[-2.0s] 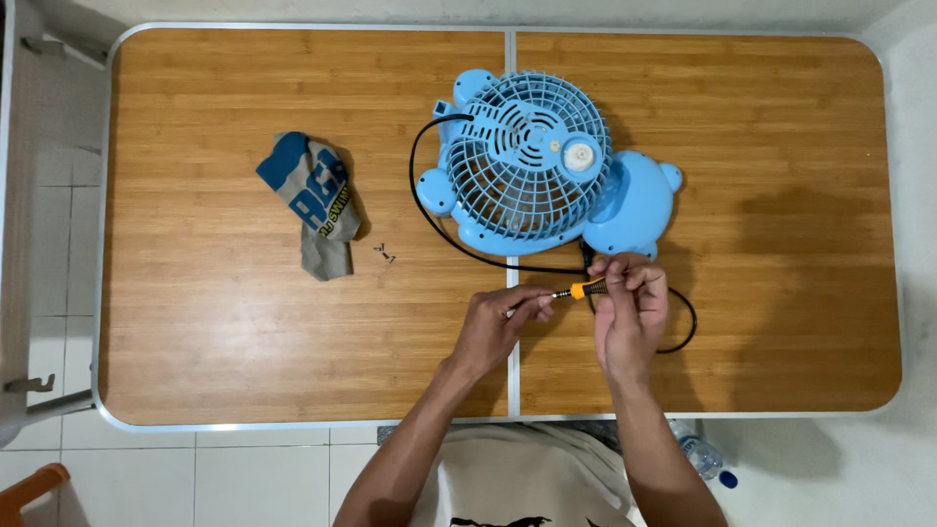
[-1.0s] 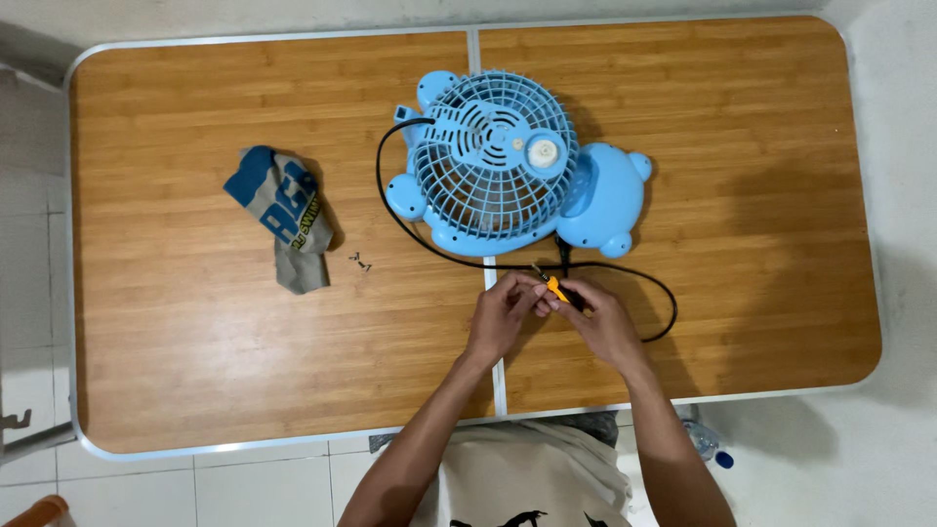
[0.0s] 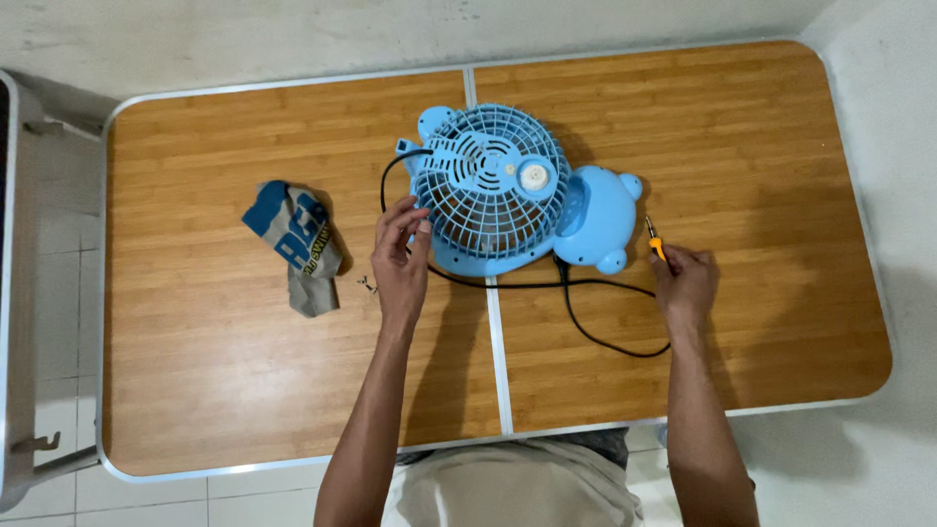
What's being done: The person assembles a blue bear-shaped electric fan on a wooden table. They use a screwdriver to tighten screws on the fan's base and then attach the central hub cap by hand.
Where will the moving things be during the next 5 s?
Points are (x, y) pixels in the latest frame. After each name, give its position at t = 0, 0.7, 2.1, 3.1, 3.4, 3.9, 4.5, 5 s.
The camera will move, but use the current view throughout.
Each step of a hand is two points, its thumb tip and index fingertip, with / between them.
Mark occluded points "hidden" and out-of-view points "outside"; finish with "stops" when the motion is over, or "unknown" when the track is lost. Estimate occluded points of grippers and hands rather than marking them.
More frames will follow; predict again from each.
left hand: (425, 225)/(428, 212) (461, 216)/(416, 179) (537, 227)/(521, 172) (536, 230)/(520, 174) (536, 222)/(518, 172) (544, 198)/(543, 171) stops
right hand: (654, 256)/(663, 250) (654, 239)/(676, 224) (535, 201)/(536, 171) (558, 194)/(540, 187) (548, 200)/(527, 173) (566, 185)/(569, 158) stops

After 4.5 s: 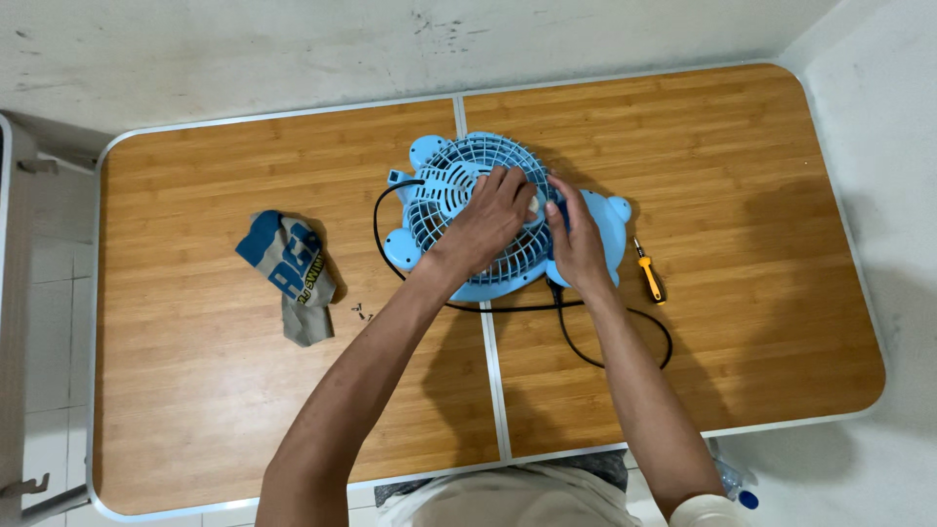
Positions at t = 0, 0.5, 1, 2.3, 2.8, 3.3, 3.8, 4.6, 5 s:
left hand: (529, 215)/(530, 189) (526, 218)/(533, 194) (487, 231)/(508, 168) (490, 222)/(502, 186) (488, 220)/(501, 182) (485, 221)/(500, 182) (486, 220)/(501, 182) (485, 222)/(500, 185) (517, 229)/(513, 193)
right hand: (548, 204)/(552, 176) (545, 207)/(548, 181) (527, 223)/(536, 197) (534, 233)/(536, 207) (519, 222)/(537, 192) (531, 242)/(519, 198) (525, 226)/(527, 199) (529, 224)/(525, 201) (543, 217)/(539, 192)

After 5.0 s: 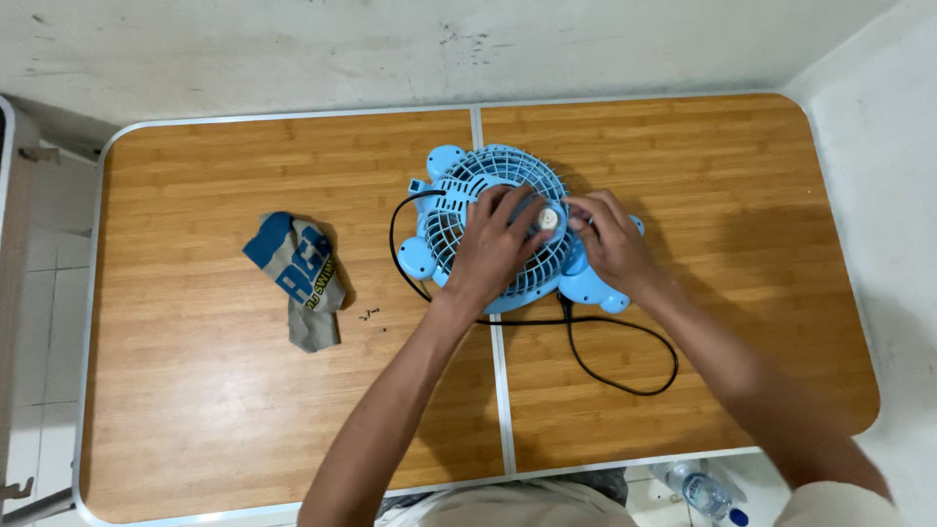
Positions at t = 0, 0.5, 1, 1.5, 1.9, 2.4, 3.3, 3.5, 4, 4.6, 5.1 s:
round white knob cap: (546, 218) hidden hidden hidden (560, 221) (563, 184) (556, 251) (548, 254) (571, 221) (575, 217) (589, 214)
left hand: (542, 235)/(540, 200) (535, 245)/(532, 214) (536, 232)/(533, 211) (546, 240)/(537, 210) (547, 245)/(555, 198) (556, 208)/(558, 182) (551, 276)/(554, 249) (547, 281)/(546, 252) (533, 244)/(528, 234) (534, 241)/(532, 234) (549, 243)/(546, 216)
right hand: (566, 225)/(563, 200) (546, 252)/(567, 207) (550, 249)/(568, 208) (553, 251)/(570, 207) (553, 254)/(569, 209) (552, 260)/(568, 213) (546, 275)/(554, 239) (543, 280)/(555, 249) (573, 240)/(572, 219) (593, 228)/(579, 220) (608, 224)/(592, 215)

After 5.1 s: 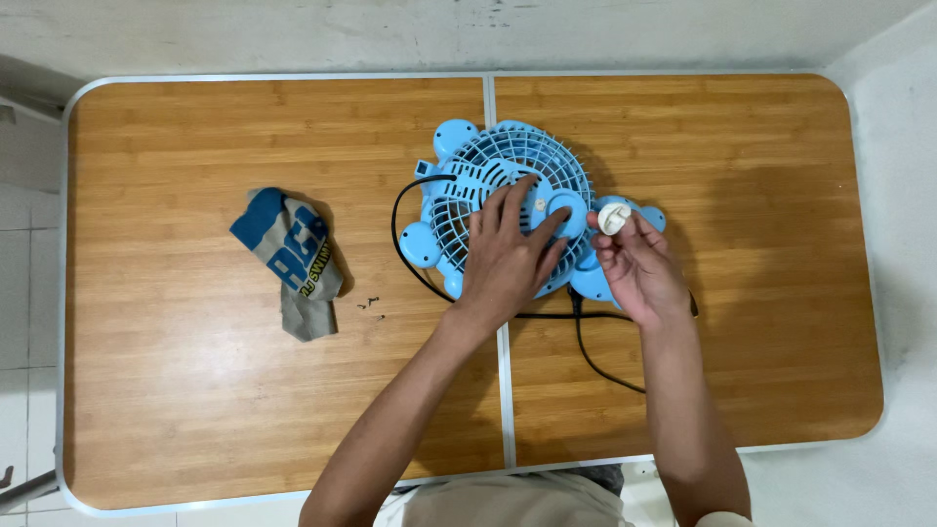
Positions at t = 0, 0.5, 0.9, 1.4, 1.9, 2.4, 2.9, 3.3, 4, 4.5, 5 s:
round white knob cap: (613, 218) (590, 215) (610, 192) (623, 165) stops
left hand: (564, 242)/(563, 212) (560, 241)/(556, 214) (558, 241)/(549, 215) (545, 234)/(540, 218) (486, 204)/(486, 191) (457, 231)/(432, 198) (430, 222)/(414, 210) (481, 209)/(427, 178) (486, 220)/(417, 183) (474, 227)/(415, 180) (474, 227)/(416, 181)
right hand: (628, 222)/(611, 210) (609, 221)/(599, 214) (620, 202)/(622, 192) (630, 163)/(636, 164) (652, 158)/(662, 153) (576, 216)/(588, 200) (640, 240)/(665, 226) (611, 239)/(643, 232) (605, 234)/(629, 244) (612, 231)/(630, 234) (615, 224)/(638, 218)

